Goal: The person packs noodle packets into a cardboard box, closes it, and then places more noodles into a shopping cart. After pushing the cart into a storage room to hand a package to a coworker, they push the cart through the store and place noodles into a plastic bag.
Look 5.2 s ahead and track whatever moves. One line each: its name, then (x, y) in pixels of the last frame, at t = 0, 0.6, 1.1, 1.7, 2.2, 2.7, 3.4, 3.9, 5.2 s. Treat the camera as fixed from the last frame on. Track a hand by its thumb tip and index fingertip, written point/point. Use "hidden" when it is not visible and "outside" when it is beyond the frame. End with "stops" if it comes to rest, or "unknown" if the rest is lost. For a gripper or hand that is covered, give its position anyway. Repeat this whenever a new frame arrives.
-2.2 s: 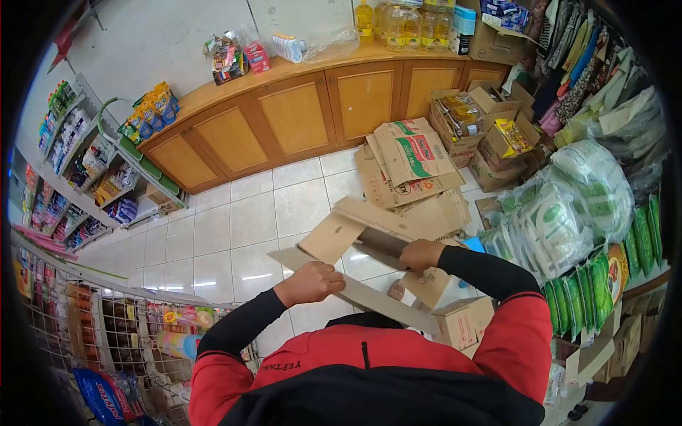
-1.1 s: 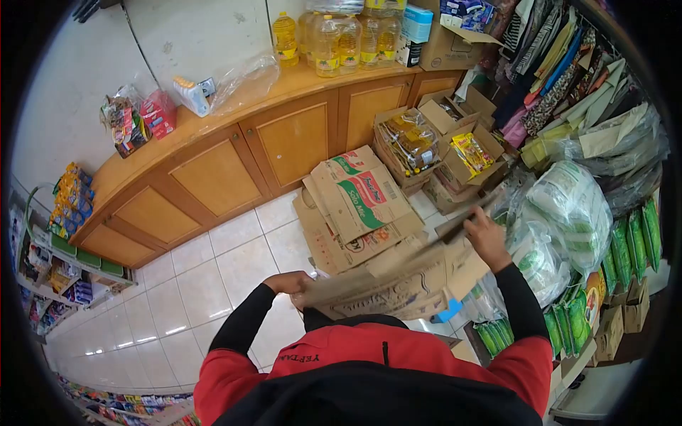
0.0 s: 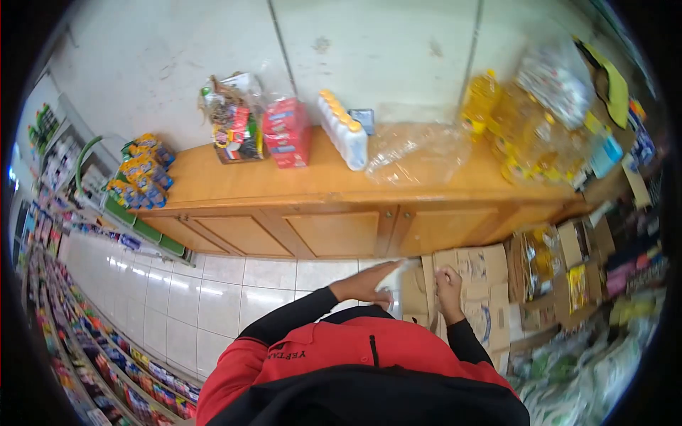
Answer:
torn strip of striped packing tape: (394, 282) (248, 122) (196, 43) (234, 114) (236, 115) (221, 111) (221, 111) hidden hidden
left hand: (393, 296)/(404, 263) (252, 120)/(267, 109) (202, 105)/(199, 91) (198, 105)/(198, 103) (201, 114)/(201, 108) (207, 106)/(206, 105) (234, 166)/(225, 153) (316, 316)/(320, 308) outside
right hand: (437, 269)/(437, 274) (272, 146)/(253, 135) (217, 21)/(215, 28) (238, 116)/(230, 117) (233, 116)/(230, 113) (198, 84)/(205, 89) (201, 93)/(210, 88) outside outside

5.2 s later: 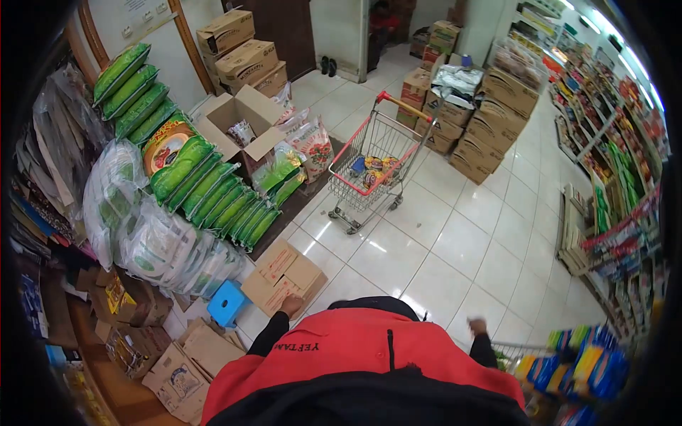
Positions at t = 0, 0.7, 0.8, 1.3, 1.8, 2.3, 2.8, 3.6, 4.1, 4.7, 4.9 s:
small red-trimmed shopping cart: (373, 165) (373, 165) (373, 162) (390, 143) (395, 96) (384, 66) (379, 63) (399, 45) (400, 38) (395, 28) (394, 26)
left hand: (303, 300)/(301, 299) (360, 202)/(356, 210) (367, 195)/(362, 204) (356, 134)/(351, 144) (357, 85)/(355, 92) (368, 36)/(367, 36) (356, 26)/(356, 26) (385, 14)/(385, 15) (389, 9)/(389, 11) stops
right hand: (466, 323)/(469, 327) (439, 93)/(439, 78) (439, 94)/(443, 89) (452, 98)/(459, 99) (419, 74)/(422, 73) (372, 41)/(375, 43) (386, 62)/(388, 61) (407, 44)/(408, 43) (409, 37)/(407, 35) (409, 18)/(407, 17) (402, 4)/(399, 1)

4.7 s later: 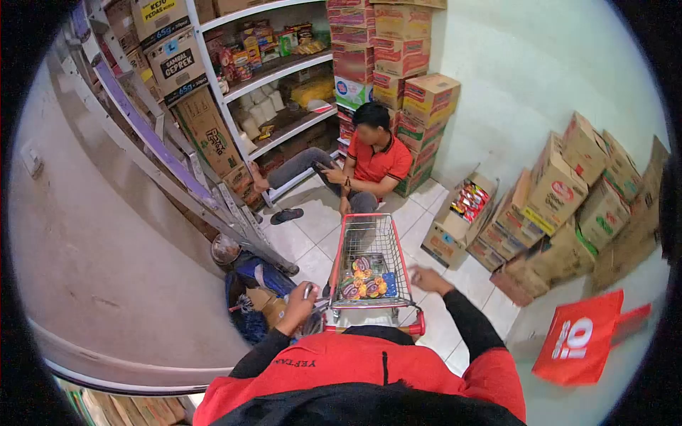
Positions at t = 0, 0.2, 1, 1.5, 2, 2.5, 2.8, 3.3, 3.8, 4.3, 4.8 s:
small red-trimmed shopping cart: (370, 266) (380, 242) (396, 206) (397, 207) (394, 206) (396, 223) (421, 208) (431, 209) (423, 228) (429, 243) (437, 244)
left hand: (316, 289)/(315, 289) (325, 271)/(324, 271) (374, 253)/(370, 252) (373, 252)/(362, 249) (376, 250)/(366, 245) (389, 246)/(383, 248) (420, 240)/(415, 244) (438, 233)/(430, 233) (459, 274)/(448, 269) (455, 374)/(450, 380) (441, 375)/(434, 377)
right hand: (411, 283)/(409, 269) (402, 197)/(397, 172) (407, 202)/(397, 192) (398, 166)/(396, 143) (369, 134)/(369, 133) (439, 272)/(437, 273) (465, 248)/(465, 248) (473, 249)/(470, 243) (477, 261)/(474, 252) (472, 273)/(470, 262) (483, 275)/(476, 259)

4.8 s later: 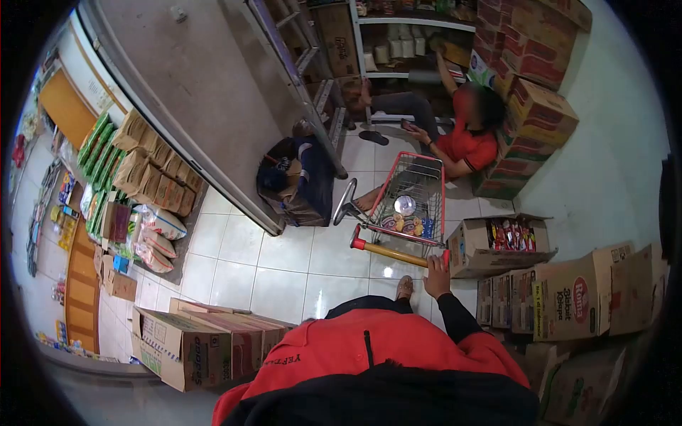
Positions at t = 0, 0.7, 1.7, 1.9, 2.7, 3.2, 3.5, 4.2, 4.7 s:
small red-trimmed shopping cart: (408, 208) (416, 198) (440, 175) (442, 175) (434, 176) stops
left hand: (323, 320)/(320, 318) (366, 185)/(371, 172) (385, 175)/(386, 174) (385, 175)/(385, 174) (385, 179)/(382, 175) (382, 181)/(380, 173) (383, 180)/(382, 172) (387, 176)/(389, 171) (389, 173)/(390, 171)
right hand: (424, 279)/(431, 257) (437, 277)/(441, 255) (461, 240)/(462, 241) (461, 240)/(460, 241) (461, 249)/(462, 240) (458, 253)/(460, 250) stops

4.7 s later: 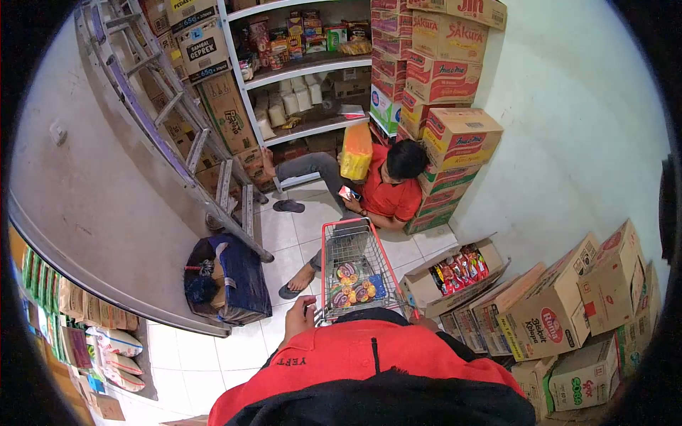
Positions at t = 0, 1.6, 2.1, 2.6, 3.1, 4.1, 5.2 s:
small red-trimmed shopping cart: (357, 272) (351, 268) (352, 269) (354, 269) (355, 275) (348, 278) (362, 293)
left hand: (311, 304)/(311, 299) (312, 306)/(313, 300) (312, 306)/(313, 300) (314, 305)/(314, 301) (304, 309)/(307, 307) (293, 305)/(295, 303) (321, 347)/(323, 348)
right hand: (409, 332)/(412, 323) (405, 249)/(402, 220) (396, 139)/(390, 106) (401, 328)/(402, 315) (398, 339)/(396, 332) (389, 341)/(386, 335) (418, 329)/(413, 324)

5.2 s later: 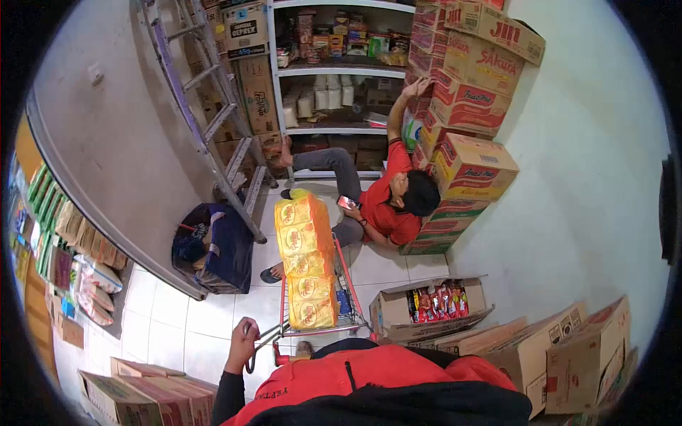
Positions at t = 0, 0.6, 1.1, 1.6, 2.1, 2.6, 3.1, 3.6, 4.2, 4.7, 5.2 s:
small red-trimmed shopping cart: (318, 293) (290, 335) (224, 348) (154, 336) (111, 323) (86, 322) (68, 322) (62, 343) hidden hidden hidden
left hand: (255, 327)/(256, 328) (271, 401)/(273, 407) (212, 406)/(219, 408) (146, 378)/(151, 378) (103, 352)/(106, 352) (82, 348)/(84, 349) (65, 337)/(68, 338) (60, 346)/(61, 345) unknown
right hand: (367, 347)/(364, 340) (364, 347)/(356, 344) (291, 322)/(280, 323) (209, 311)/(205, 313) (146, 294)/(143, 298) (115, 304)/(113, 303) (88, 298)/(86, 299) (72, 311)/(72, 315) (64, 358)/(65, 362) unknown

